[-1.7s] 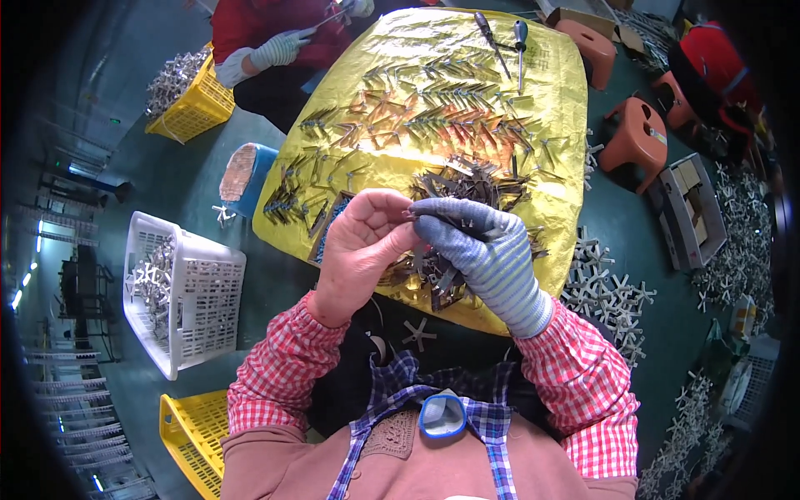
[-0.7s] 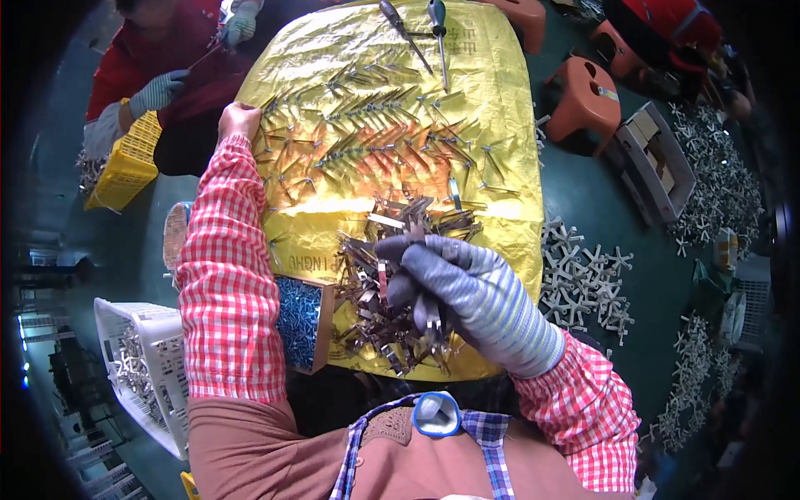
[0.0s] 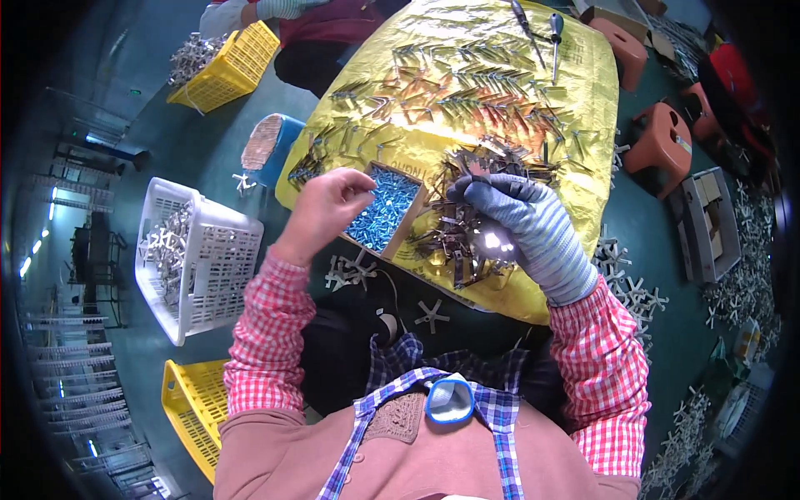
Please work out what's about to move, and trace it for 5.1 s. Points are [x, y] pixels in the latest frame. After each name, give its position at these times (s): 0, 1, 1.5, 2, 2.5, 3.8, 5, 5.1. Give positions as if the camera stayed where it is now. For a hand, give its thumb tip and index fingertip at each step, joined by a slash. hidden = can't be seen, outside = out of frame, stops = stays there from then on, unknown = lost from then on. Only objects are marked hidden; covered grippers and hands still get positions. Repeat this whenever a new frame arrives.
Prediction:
bunch of metal strips: [481, 185] [473, 176] [452, 173] [463, 183] [501, 183] [497, 202] [500, 182] [496, 184]
riveted metal strip pair: hidden hidden hidden [450, 203] [474, 176] [390, 122] hidden hidden
left hand: [369, 199]/[370, 190] [410, 204]/[414, 199] [407, 203]/[410, 192] [436, 212]/[442, 202] [456, 203]/[454, 190] [386, 111]/[390, 105] [391, 102]/[388, 99] [383, 169]/[381, 162]
right hand: [480, 186]/[466, 189] [467, 198]/[462, 194] [457, 191]/[450, 186] [459, 197]/[456, 189] [485, 195]/[479, 177] [492, 175]/[476, 155] [499, 184]/[492, 183] [493, 185]/[486, 184]

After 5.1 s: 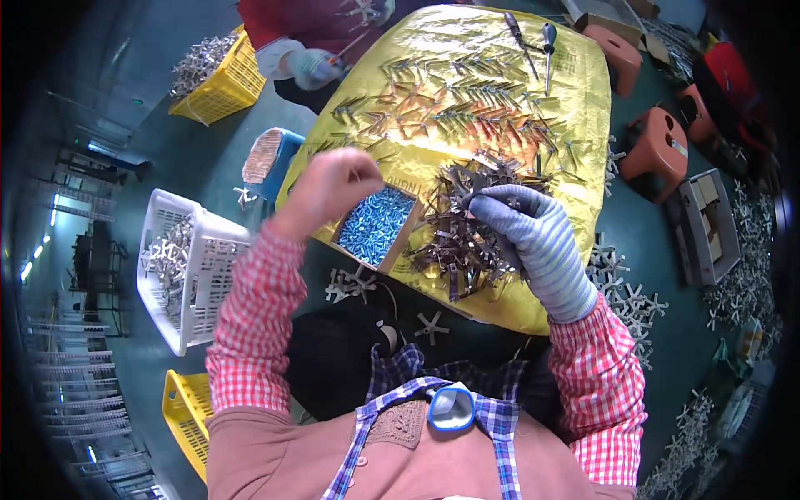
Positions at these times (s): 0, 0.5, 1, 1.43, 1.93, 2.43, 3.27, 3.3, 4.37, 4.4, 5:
bunch of metal strips: [485, 203] [476, 203] [455, 211] [436, 209] [447, 210] [474, 211] [487, 225] [488, 218] [554, 191] [557, 192] [489, 213]
riveted metal strip pair: hidden hidden hidden [419, 203] [433, 213] [448, 223] [452, 224] [454, 214] hidden hidden hidden
left hand: [378, 188]/[375, 180] [380, 202]/[380, 199] [404, 207]/[405, 208] [408, 202]/[415, 200] [413, 219]/[418, 206] [431, 227]/[442, 217] [442, 215]/[450, 204] [441, 211]/[448, 203] [366, 85]/[365, 80] [376, 93]/[378, 88] [385, 203]/[382, 197]
right hand: [481, 203]/[475, 202] [461, 204]/[457, 203] [451, 215]/[447, 212] [425, 220]/[429, 217] [437, 217]/[438, 212] [456, 210]/[453, 204] [457, 220]/[456, 198] [457, 218]/[457, 194] [532, 199]/[529, 192] [539, 199]/[539, 195] [465, 213]/[465, 221]

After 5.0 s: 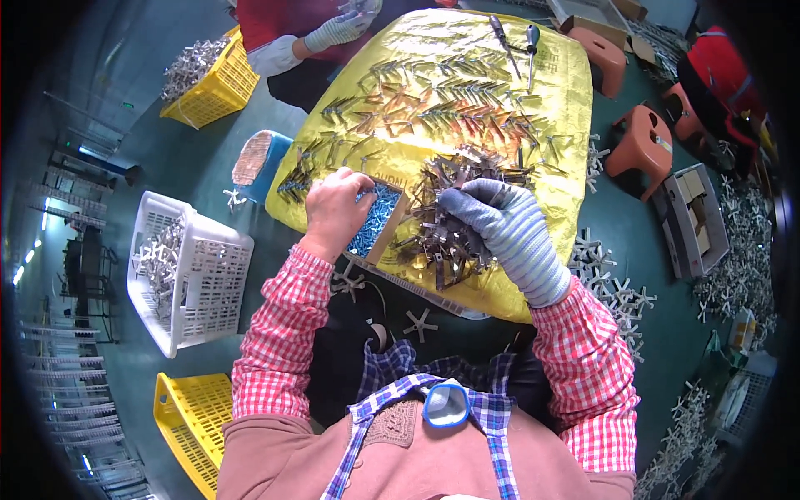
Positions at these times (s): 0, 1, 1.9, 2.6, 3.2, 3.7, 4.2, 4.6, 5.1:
bunch of metal strips: [472, 196] [460, 188] [449, 202] [447, 203] [440, 210] [443, 211] [463, 189] [462, 183] [461, 180]
riveted metal strip pair: hidden hidden [433, 229] [430, 228] [423, 232] [420, 233] [451, 212] [457, 208] hidden
small blue rivet: hidden hidden hidden [377, 190] [418, 210] [424, 212] hidden hidden hidden
left hand: [373, 195]/[370, 189] [371, 184]/[367, 184] [374, 194]/[371, 183] [367, 181]/[371, 184] [410, 214]/[414, 218] [416, 217]/[419, 218] [399, 276]/[394, 271] [362, 201]/[361, 192] [394, 203]/[393, 197]
right hand: [449, 196]/[449, 205] [449, 198]/[446, 199] [441, 200]/[440, 201] [441, 201]/[437, 200] [432, 213]/[429, 206] [435, 211]/[432, 211] [461, 194]/[457, 191] [461, 184]/[459, 185] [470, 189]/[475, 192]

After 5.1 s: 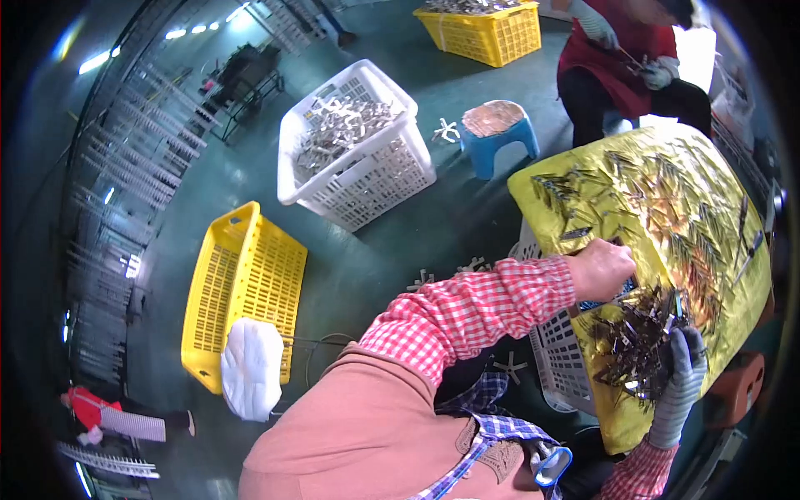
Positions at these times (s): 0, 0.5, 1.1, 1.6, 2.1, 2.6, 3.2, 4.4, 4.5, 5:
bunch of metal strips: [679, 319] [679, 312] [680, 311] [681, 321] [660, 329] [666, 334] [670, 350] [686, 362] [692, 358] [702, 361]
left hand: [614, 280]/[615, 274] [604, 281]/[605, 277] [602, 275]/[601, 274] [624, 273]/[630, 272] [639, 325]/[639, 322] [631, 317]/[632, 312] [649, 320]/[653, 311] [624, 136]/[624, 136] [620, 135]/[619, 135] [661, 214]/[664, 207]
right hand: [679, 331]/[677, 334] [676, 328]/[677, 318] [678, 330]/[680, 317] [677, 334]/[675, 328] [657, 325]/[655, 318] [657, 322]/[657, 313] [659, 326]/[666, 316] [680, 360]/[680, 333] [688, 356]/[687, 331] [698, 352]/[693, 338]

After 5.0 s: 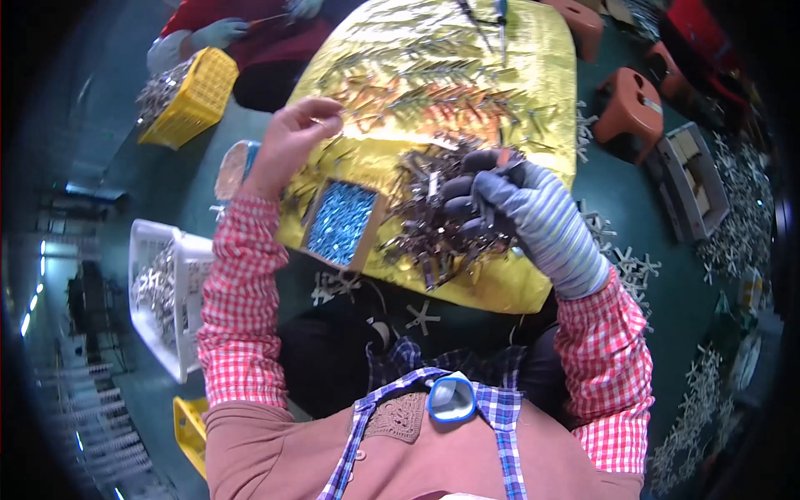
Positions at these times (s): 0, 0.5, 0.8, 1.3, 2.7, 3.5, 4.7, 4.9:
bunch of metal strips: [500, 175] [435, 201] [431, 203] [431, 203] [417, 226] [407, 240] [489, 241] [486, 245]
riveted metal strip pair: hidden hidden hidden [407, 215] [398, 230] [389, 231] [386, 57] [387, 55]
small blue rivet: hidden hidden hidden [375, 223] [389, 212] hidden hidden hidden
left hand: [338, 121]/[342, 110] [329, 216]/[327, 208] [327, 220]/[323, 213] [360, 228]/[362, 221] [392, 226]/[392, 199] [385, 230]/[382, 199] [381, 51]/[380, 52] [382, 50]/[380, 51]
right hand: [480, 178]/[464, 171] [421, 207]/[410, 197] [416, 217]/[404, 203] [415, 216]/[406, 203] [407, 231]/[398, 209] [401, 237]/[388, 208] [491, 241]/[473, 205] [480, 242]/[466, 209]

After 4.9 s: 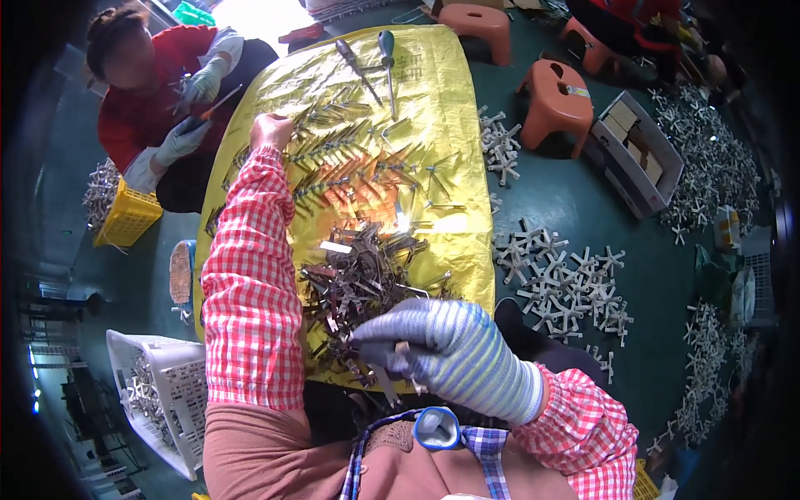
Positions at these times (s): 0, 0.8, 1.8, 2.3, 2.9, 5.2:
bunch of metal strips: [390, 362] [311, 329] [310, 329] [310, 327] [334, 302] [324, 322]
riveted metal strip pair: hidden hidden hidden [310, 341] [319, 309] [295, 295]
left hand: [287, 122]/[287, 123] [276, 335]/[272, 327] [280, 331]/[278, 322] [284, 358]/[292, 348] [317, 337]/[315, 321] [292, 308]/[289, 294]
right hand: [384, 360]/[362, 331] [310, 338]/[321, 329] [308, 335]/[314, 324] [306, 335]/[310, 323] [328, 320]/[329, 303] [329, 332]/[321, 317]

